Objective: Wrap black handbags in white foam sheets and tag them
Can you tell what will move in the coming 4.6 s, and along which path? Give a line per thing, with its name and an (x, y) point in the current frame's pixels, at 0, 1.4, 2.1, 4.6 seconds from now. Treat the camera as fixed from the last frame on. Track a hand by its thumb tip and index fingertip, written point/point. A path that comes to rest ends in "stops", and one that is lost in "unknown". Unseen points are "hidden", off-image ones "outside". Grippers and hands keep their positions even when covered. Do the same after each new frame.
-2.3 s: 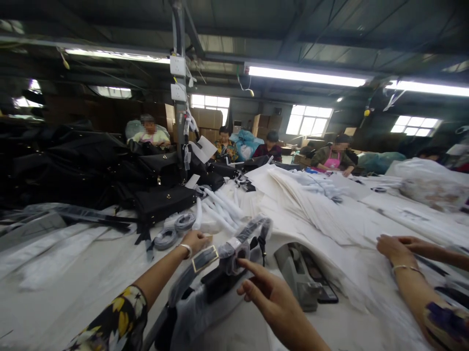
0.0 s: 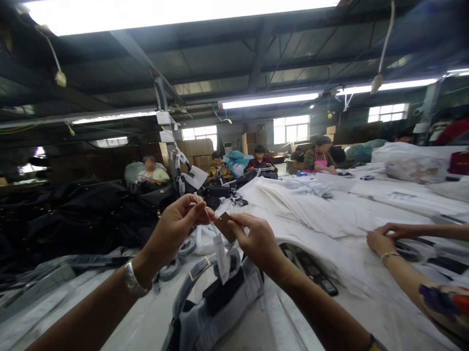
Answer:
brown hang tag with string: (226, 228) (220, 276) (201, 290) (154, 312)
left hand: (209, 204)/(206, 210) (197, 246)/(203, 246) (184, 276)/(183, 287) (148, 319)/(143, 316)
right hand: (231, 223)/(224, 219) (222, 274)/(217, 288) (202, 285)/(204, 278) (181, 300)/(179, 281)

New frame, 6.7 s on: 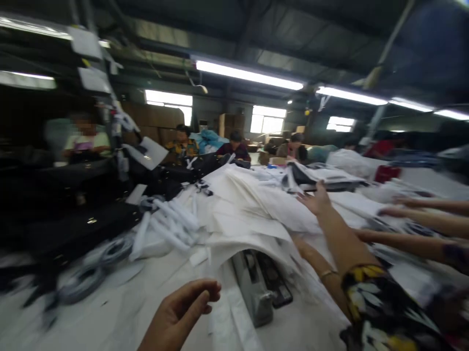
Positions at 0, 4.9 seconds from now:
left hand: (206, 294)/(215, 288) (99, 245)/(129, 232)
right hand: (303, 178)/(295, 179) (128, 128)/(129, 119)

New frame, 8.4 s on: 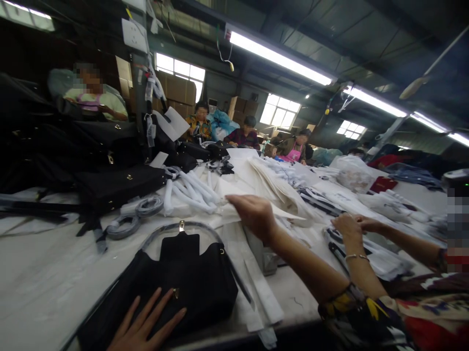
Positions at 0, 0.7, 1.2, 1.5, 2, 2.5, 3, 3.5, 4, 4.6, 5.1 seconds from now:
black handbag with gold clasp: (172, 291) (169, 300) (168, 294) stops
thin white foam sheet: (260, 211) (169, 283) (175, 262) (180, 262) (172, 287) (173, 284) (178, 278) (180, 278) (180, 277) (178, 287) (180, 266)
left hand: (167, 339)/(186, 313) outside/(169, 330) (160, 349)/(180, 315) (159, 349)/(182, 313) outside/(179, 328) outside/(171, 345) (169, 308)/(176, 281) (170, 309)/(175, 282) (170, 312)/(177, 287) (161, 325)/(175, 292) unknown
right hand: (234, 204)/(226, 199) (219, 259)/(190, 255) (215, 242)/(207, 236) (187, 302)/(179, 292) (175, 331)/(159, 310) (173, 338)/(159, 313) (192, 292)/(180, 288) (192, 298)/(176, 292) (189, 306)/(174, 297) (195, 304)/(184, 281) (206, 265)/(200, 252)

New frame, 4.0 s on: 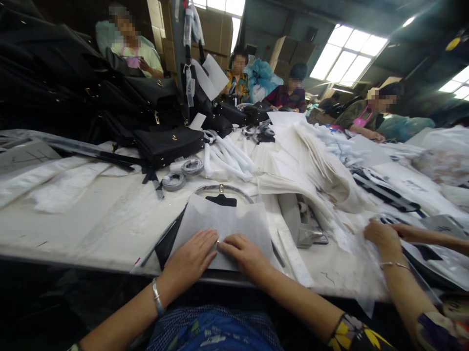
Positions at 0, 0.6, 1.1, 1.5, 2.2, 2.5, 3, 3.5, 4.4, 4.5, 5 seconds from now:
black handbag with gold clasp: (218, 237) (218, 237) (218, 237) (218, 237) (215, 230) (215, 226) (214, 229) (214, 232) (216, 237) (216, 236) (209, 241)
thin white foam sheet: (222, 231) (222, 225) (225, 204) (221, 210) (218, 200) (218, 195) (217, 200) (218, 202) (221, 236) (221, 236) (214, 250)
left hand: (215, 255)/(220, 238) (207, 260)/(217, 241) unknown
right hand: (229, 254)/(217, 244) (234, 254)/(225, 235) (243, 227)/(238, 214) (230, 240)/(231, 214) (229, 218)/(228, 212) (232, 212)/(231, 211) (230, 213)/(229, 214) (228, 218)/(224, 215) (217, 193)/(218, 184) (217, 192)/(216, 184) (223, 234)/(211, 227)

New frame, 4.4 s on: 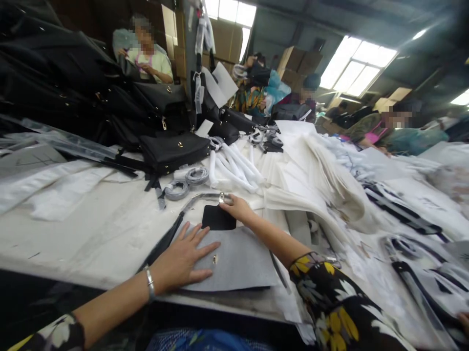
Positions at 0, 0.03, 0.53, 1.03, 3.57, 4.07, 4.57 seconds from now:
black handbag with gold clasp: (218, 255) (218, 255) (211, 261) (213, 262) hidden hidden (211, 265)
thin white foam sheet: (226, 261) (225, 262) (218, 277) (222, 280) hidden (218, 271) (218, 271)
right hand: (222, 206)/(223, 195) (221, 205)/(221, 196) (227, 255)/(214, 247) (228, 256)/(214, 253) unknown

